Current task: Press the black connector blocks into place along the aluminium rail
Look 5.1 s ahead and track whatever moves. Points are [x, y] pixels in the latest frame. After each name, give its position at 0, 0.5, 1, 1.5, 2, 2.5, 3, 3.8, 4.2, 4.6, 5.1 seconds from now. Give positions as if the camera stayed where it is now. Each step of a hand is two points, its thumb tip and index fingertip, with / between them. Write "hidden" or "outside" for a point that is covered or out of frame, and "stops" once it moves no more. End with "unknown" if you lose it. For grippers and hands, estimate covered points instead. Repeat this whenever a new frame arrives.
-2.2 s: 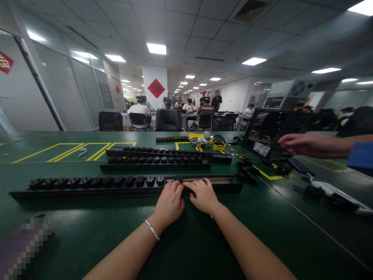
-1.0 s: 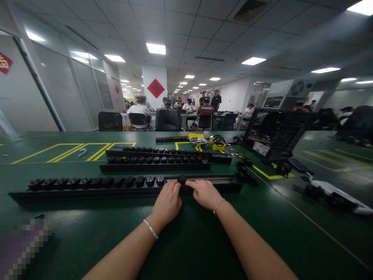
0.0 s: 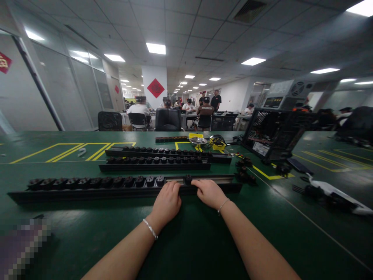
black connector block: [188, 180] [190, 179] [193, 179] [196, 179] [199, 179] [201, 179] [203, 179] [206, 179] [209, 179] [211, 178] [215, 178]
right hand: [199, 189]/[191, 184] [201, 189]/[194, 184] [201, 189]/[196, 185] [201, 183]/[200, 183] [195, 179]/[196, 176] [198, 179]/[200, 180] [199, 179]/[201, 180] [204, 179]/[205, 180] [207, 179]/[209, 180] [208, 179]/[211, 179] [212, 179]/[214, 179]

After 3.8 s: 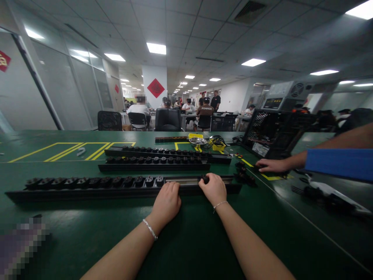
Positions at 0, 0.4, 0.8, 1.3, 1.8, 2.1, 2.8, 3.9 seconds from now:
black connector block: [206, 180] [209, 179] [210, 179] [214, 179] [215, 179] [217, 179] [220, 178] [223, 178]
right hand: [203, 179]/[205, 180] [207, 180]/[208, 180] [208, 180]/[210, 180] [212, 179]/[214, 179] [213, 179]/[215, 179] [214, 179]/[216, 179] [218, 179]/[220, 178] [219, 179]/[222, 177]

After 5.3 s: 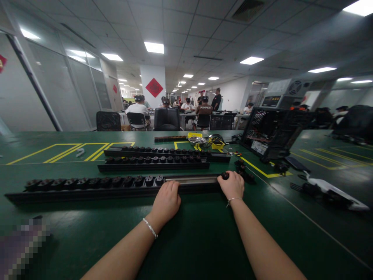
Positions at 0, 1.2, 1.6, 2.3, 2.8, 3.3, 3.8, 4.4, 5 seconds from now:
black connector block: [225, 176] [231, 175] [233, 174] [233, 174] [236, 175] [237, 175] [240, 175] [246, 178] hidden
right hand: [221, 177]/[226, 174] [227, 176]/[231, 172] [229, 176]/[232, 172] [230, 176]/[233, 170] [232, 175]/[237, 173] [233, 175]/[236, 173] [236, 175]/[239, 173] [241, 178]/[244, 176] [243, 184]/[247, 180]

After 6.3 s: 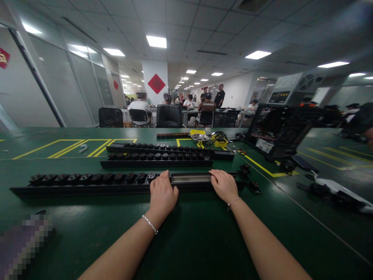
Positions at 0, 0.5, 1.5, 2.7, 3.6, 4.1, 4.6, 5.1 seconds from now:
black connector block: [169, 177] [173, 178] [178, 177] [183, 176] [187, 177] [189, 177] [192, 176] [196, 175]
left hand: [173, 186]/[168, 171] [175, 186]/[170, 173] [175, 187]/[174, 176] [176, 189]/[178, 179] [175, 189]/[178, 182] stops
right hand: [213, 176]/[209, 173] [213, 176]/[209, 173] [212, 178]/[206, 172] [196, 190]/[187, 181] [198, 188]/[190, 181] [198, 187]/[193, 181] [198, 186]/[196, 181] [198, 184]/[199, 180]

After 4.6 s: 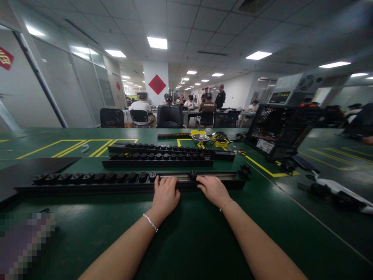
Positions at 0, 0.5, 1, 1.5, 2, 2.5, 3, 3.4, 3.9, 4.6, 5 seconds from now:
black connector block: [193, 176] [196, 175] [199, 175] [206, 175] [207, 176] [208, 175] [210, 175] [212, 175] [213, 175] stops
right hand: [199, 185]/[196, 181] [199, 184]/[199, 180] [200, 182]/[203, 181] [202, 175]/[207, 177] [203, 175]/[206, 174] [205, 175]/[208, 176] [206, 175]/[209, 176] [208, 175]/[211, 176] [209, 175]/[212, 176] [210, 175]/[213, 171] [211, 175]/[214, 170]

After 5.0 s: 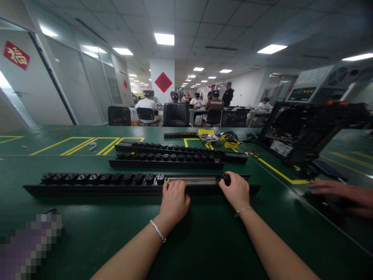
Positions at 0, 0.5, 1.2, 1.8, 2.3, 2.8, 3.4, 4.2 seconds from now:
black connector block: [227, 179] [229, 179] [230, 178] [232, 178] [235, 178] [238, 178] [244, 178] [250, 178]
right hand: [223, 180]/[225, 174] [227, 180]/[227, 174] [229, 180]/[229, 175] [230, 180]/[230, 175] [232, 180]/[233, 174] [236, 180]/[237, 174] [240, 179]/[242, 174] [246, 180]/[249, 174]

